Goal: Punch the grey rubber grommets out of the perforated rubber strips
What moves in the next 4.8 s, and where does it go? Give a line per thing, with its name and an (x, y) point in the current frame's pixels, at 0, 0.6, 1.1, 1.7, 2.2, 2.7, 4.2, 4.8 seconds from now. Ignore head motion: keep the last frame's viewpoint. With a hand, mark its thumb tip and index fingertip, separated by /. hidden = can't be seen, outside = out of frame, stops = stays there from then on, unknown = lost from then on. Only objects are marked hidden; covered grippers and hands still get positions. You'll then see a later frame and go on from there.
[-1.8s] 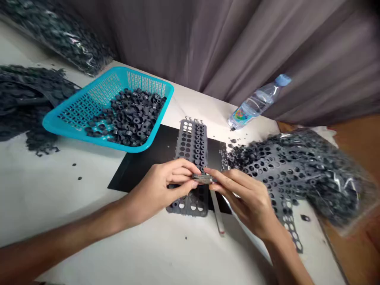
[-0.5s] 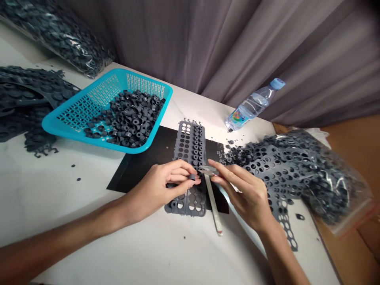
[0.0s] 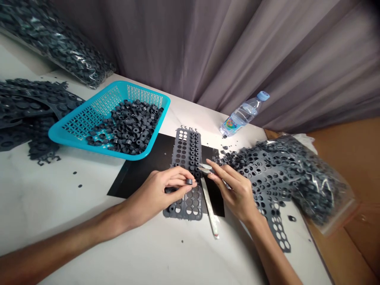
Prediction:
pink-handled thread snips: (208, 169) (203, 180) (201, 181) (199, 182) (199, 182) (203, 180) (210, 175) (205, 179)
left hand: (194, 187)/(194, 183) (191, 182)/(193, 177) (191, 182)/(192, 177) (190, 185)/(192, 178) (191, 185)/(192, 179) (190, 181)/(191, 176) (190, 175)/(193, 172) (194, 180)/(191, 173)
right hand: (214, 177)/(209, 161) (210, 185)/(202, 169) (208, 186)/(200, 170) (206, 187)/(198, 171) (205, 188)/(198, 172) (211, 185)/(204, 170) (216, 181)/(211, 164) (211, 185)/(204, 169)

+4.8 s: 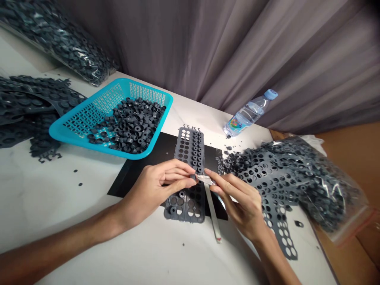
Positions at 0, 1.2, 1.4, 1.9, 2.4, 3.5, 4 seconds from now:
pink-handled thread snips: (208, 180) (211, 181) (213, 179) (211, 179) (211, 178) (214, 192) (216, 195)
grey rubber grommet: (194, 177) (195, 179) (195, 179) (195, 179) (196, 179) (198, 185) (198, 188)
left hand: (196, 181)/(194, 174) (196, 183)/(194, 178) (197, 184)/(194, 178) (196, 184)/(195, 178) (195, 185)/(196, 177) (197, 188)/(200, 170) (196, 190)/(202, 176)
right hand: (215, 187)/(208, 170) (216, 187)/(211, 171) (218, 186)/(214, 170) (216, 187)/(212, 170) (216, 187)/(212, 169) (203, 192)/(202, 187) (205, 196)/(200, 189)

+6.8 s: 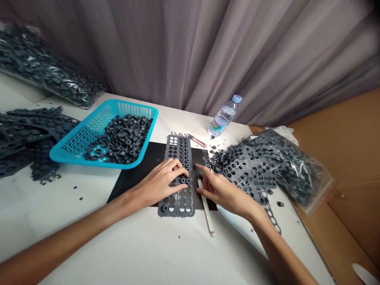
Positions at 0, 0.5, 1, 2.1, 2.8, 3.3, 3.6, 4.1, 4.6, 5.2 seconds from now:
white craft knife: (205, 206) (200, 188) (226, 193) (213, 190) (213, 194) (216, 187) (216, 188) (215, 190) (208, 193) (209, 192)
grey rubber grommet: hidden hidden hidden (182, 179) (181, 163) (183, 179) (184, 179) hidden hidden hidden
left hand: (187, 185)/(188, 177) (181, 185)/(184, 172) (177, 183)/(180, 169) (182, 181)/(185, 178) (180, 164)/(180, 166) (183, 174)/(189, 177) (183, 172)/(191, 176) (168, 152)/(171, 149) (171, 168)/(174, 166) (176, 180)/(179, 179)
right hand: (200, 189)/(195, 166) (212, 176)/(202, 174) (203, 171)/(205, 180) (190, 183)/(189, 184) (190, 184)/(191, 188) (194, 174)/(194, 178) (192, 176)/(193, 181) (193, 177)/(192, 182) (186, 185)/(184, 188) (185, 183)/(184, 186)

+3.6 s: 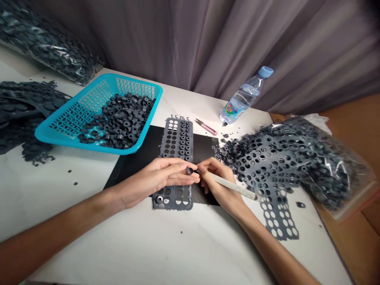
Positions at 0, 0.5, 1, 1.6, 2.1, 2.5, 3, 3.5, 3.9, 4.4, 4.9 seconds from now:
white craft knife: (229, 184) (227, 186) (219, 189) (220, 188) (218, 188) (218, 190) (219, 186) (218, 188) (223, 187) stops
grey rubber grommet: hidden hidden (186, 171) (181, 170) (183, 170) (183, 171) (183, 172) (186, 171) (174, 148) (187, 168) (190, 173)
left hand: (189, 163)/(198, 167) (171, 137)/(175, 134) (174, 156)/(178, 155) (180, 171)/(184, 170) (181, 173)/(184, 169) (182, 170)/(183, 172) (180, 172)/(185, 172) (180, 175)/(184, 176) (177, 143)/(176, 145) (185, 165)/(191, 164) (189, 168)/(197, 169)
right hand: (199, 167)/(200, 173) (199, 168)/(199, 174) (191, 177)/(190, 179) (191, 174)/(190, 177) (191, 174)/(191, 179) (189, 175)/(190, 181) (191, 176)/(191, 177) (190, 175)/(192, 179) (193, 171)/(193, 176) (199, 164)/(197, 169) (198, 165)/(196, 167)

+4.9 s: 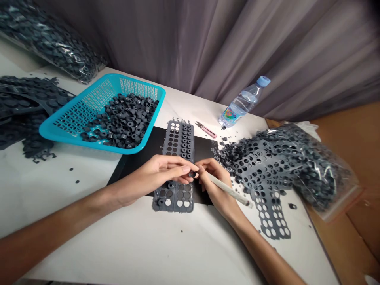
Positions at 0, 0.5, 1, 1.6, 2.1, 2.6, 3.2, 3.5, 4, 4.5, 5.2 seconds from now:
pink-handled thread snips: (207, 130) (207, 130) (201, 129) (208, 161) (202, 166) (198, 169) (198, 168) (199, 168) (202, 167) (199, 168) (213, 160)
white craft knife: (226, 188) (187, 195) stops
grey rubber grommet: (192, 173) (191, 169) (190, 167) stops
left hand: (192, 168)/(199, 170) (194, 173)/(199, 168) (190, 170)/(197, 165) (189, 165)/(195, 162) (187, 166)/(196, 158) (184, 164)/(194, 158) (184, 165)/(194, 158) (184, 166)/(194, 159) (186, 165)/(195, 159) stops
right hand: (199, 166)/(197, 169) (203, 171)/(191, 155) (204, 129)/(204, 130) (208, 171)/(205, 158) (209, 177)/(203, 159) (206, 179)/(201, 161) (205, 178)/(201, 160) (205, 177)/(202, 159) (209, 176)/(204, 158) (206, 177)/(201, 159) (216, 170)/(216, 150)

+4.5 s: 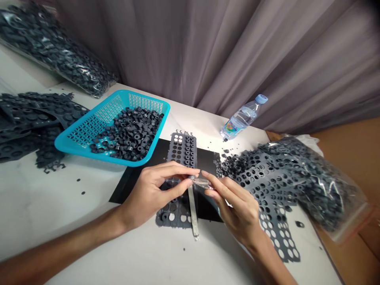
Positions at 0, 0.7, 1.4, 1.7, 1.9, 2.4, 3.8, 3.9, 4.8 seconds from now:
pink-handled thread snips: (203, 182) (216, 175) (206, 138) (203, 140) (207, 144) stops
white craft knife: (193, 210) (193, 210) (193, 210) (193, 210) (193, 210) (218, 207) (232, 203) (233, 203) (230, 205)
grey perforated rubber strip: (180, 166) (180, 166) (180, 166) (180, 166) (180, 166) (183, 177) (181, 183) stops
grey rubber grommet: (192, 177) (193, 178) (142, 132) hidden hidden hidden hidden hidden hidden
left hand: (190, 181)/(199, 173) (193, 182)/(199, 174) (142, 132)/(149, 129) (142, 142)/(144, 142) (145, 139)/(147, 134) (190, 187)/(196, 177) (192, 189)/(195, 185) stops
right hand: (210, 192)/(205, 173) (219, 184)/(219, 165) (207, 141)/(209, 140) (206, 142)/(206, 141) (204, 153)/(205, 141) (210, 192)/(202, 168) (203, 190)/(203, 191) stops

